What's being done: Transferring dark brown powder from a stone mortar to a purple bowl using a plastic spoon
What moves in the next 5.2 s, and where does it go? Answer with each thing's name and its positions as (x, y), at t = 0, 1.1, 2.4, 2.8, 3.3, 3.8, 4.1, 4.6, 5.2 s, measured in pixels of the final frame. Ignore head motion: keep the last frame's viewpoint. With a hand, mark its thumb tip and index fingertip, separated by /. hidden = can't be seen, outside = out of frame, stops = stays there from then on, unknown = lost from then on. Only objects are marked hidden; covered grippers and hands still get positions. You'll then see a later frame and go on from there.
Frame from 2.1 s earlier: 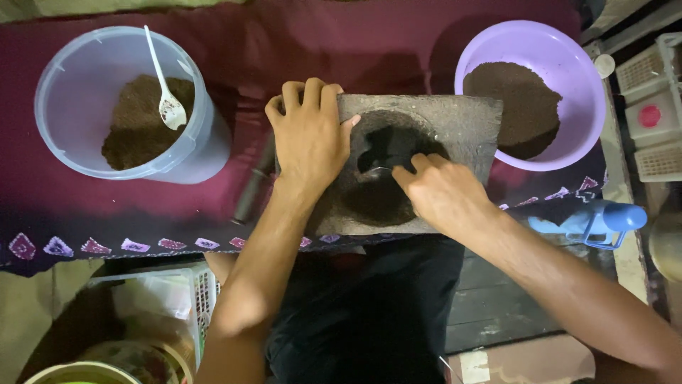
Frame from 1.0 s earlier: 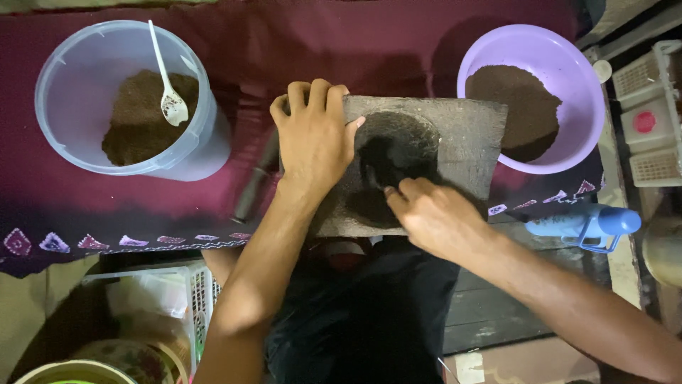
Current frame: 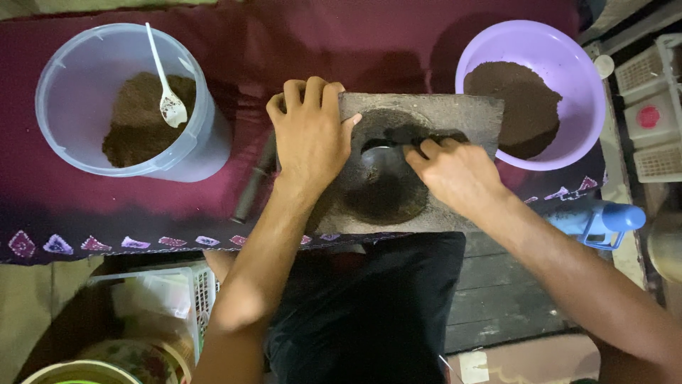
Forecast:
rectangular stone mortar: (390, 162) (389, 163) (388, 155) (388, 137) (391, 140) (391, 140) (391, 140) (396, 137) (391, 149)
silvery scooping spoon: (388, 150) (396, 179) (386, 198) (406, 160) (506, 88) (572, 90) (599, 78) (432, 139) (383, 179)
left hand: (354, 123)/(338, 94) (358, 119)/(336, 94) (360, 112)/(339, 86) (352, 100)/(337, 74) (414, 16)/(438, 18) (536, 57)/(526, 40) (473, 38)/(472, 14) (360, 84)/(326, 75) (366, 98)/(329, 88)
right hand: (425, 160)/(410, 154) (435, 177)/(415, 173) (424, 199)/(413, 200) (448, 159)/(432, 163) (560, 105)/(542, 103) (589, 110)/(583, 106) (623, 113)/(615, 98) (475, 160)/(457, 143) (407, 203)/(390, 181)

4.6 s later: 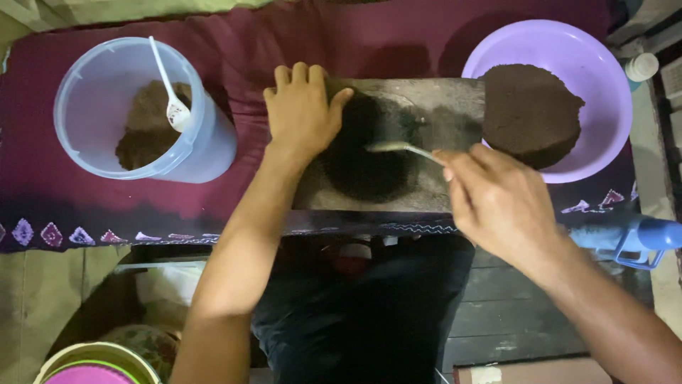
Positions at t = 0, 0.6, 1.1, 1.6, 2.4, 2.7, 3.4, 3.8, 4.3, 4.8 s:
rectangular stone mortar: (382, 145) (373, 158) (373, 164) (375, 175) stops
silvery scooping spoon: (411, 149) (367, 187) (366, 208) (382, 182) (369, 171) (365, 176) (394, 152) (395, 182) (384, 162) (380, 171)
left hand: (350, 91)/(317, 82) (353, 105)/(317, 95) (352, 109)/(317, 98) (349, 122)/(317, 106) stops
right hand: (454, 172)/(437, 154) (390, 213)/(375, 189) (411, 221)/(379, 208) (421, 201)/(394, 187) (392, 190)/(390, 187) (387, 195)/(390, 195) (428, 173)/(421, 169) (424, 219)/(428, 227) (425, 190)/(415, 176) (413, 195)/(407, 189)

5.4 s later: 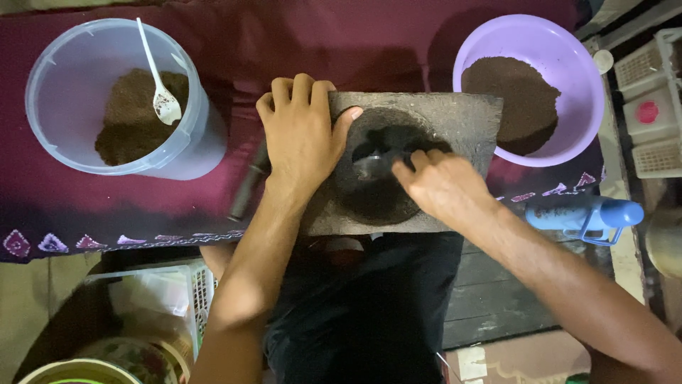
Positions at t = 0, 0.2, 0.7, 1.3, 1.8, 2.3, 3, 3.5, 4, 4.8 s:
rectangular stone mortar: (387, 162) (387, 162) (387, 162) (385, 162) (386, 162) (386, 162) (384, 162) (383, 163) (383, 156) (389, 133)
silvery scooping spoon: (382, 158) (383, 178) (378, 163) (389, 167) (390, 154) (392, 166) (393, 176) (390, 187) (382, 197) (442, 116)
left hand: (360, 111)/(327, 94) (360, 110)/(325, 94) (360, 109)/(325, 95) (353, 112)/(328, 94) (353, 111)/(329, 93) (353, 109)/(330, 94) (355, 110)/(328, 93) (356, 109)/(328, 93) (361, 103)/(329, 85) (346, 26)/(348, 84)
right hand: (416, 179)/(405, 168) (429, 193)/(402, 177) (420, 185)/(399, 168) (428, 182)/(413, 169) (425, 167)/(411, 163) (429, 166)/(413, 166) (431, 175)/(419, 178) (430, 197)/(430, 199) (428, 193)/(415, 198) (489, 124)/(480, 133)

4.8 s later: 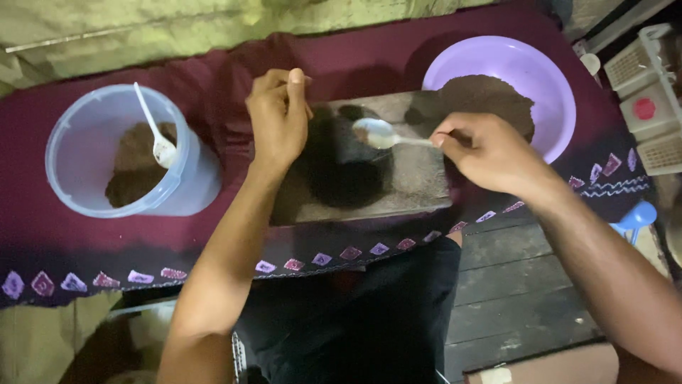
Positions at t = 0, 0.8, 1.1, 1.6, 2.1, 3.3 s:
silvery scooping spoon: (394, 139) (532, 112) (537, 99) (388, 138) (348, 161) (372, 152)
left hand: (295, 73)/(310, 118) (501, 95)/(499, 89) (467, 75)/(458, 52) (287, 123)/(286, 95) (279, 151)/(271, 121) (299, 156)/(291, 171)
right hand: (437, 142)/(432, 150) (556, 148)/(559, 128) (567, 128)/(565, 116) (435, 147)/(428, 140) (376, 157)/(380, 154) (413, 132)/(418, 121)

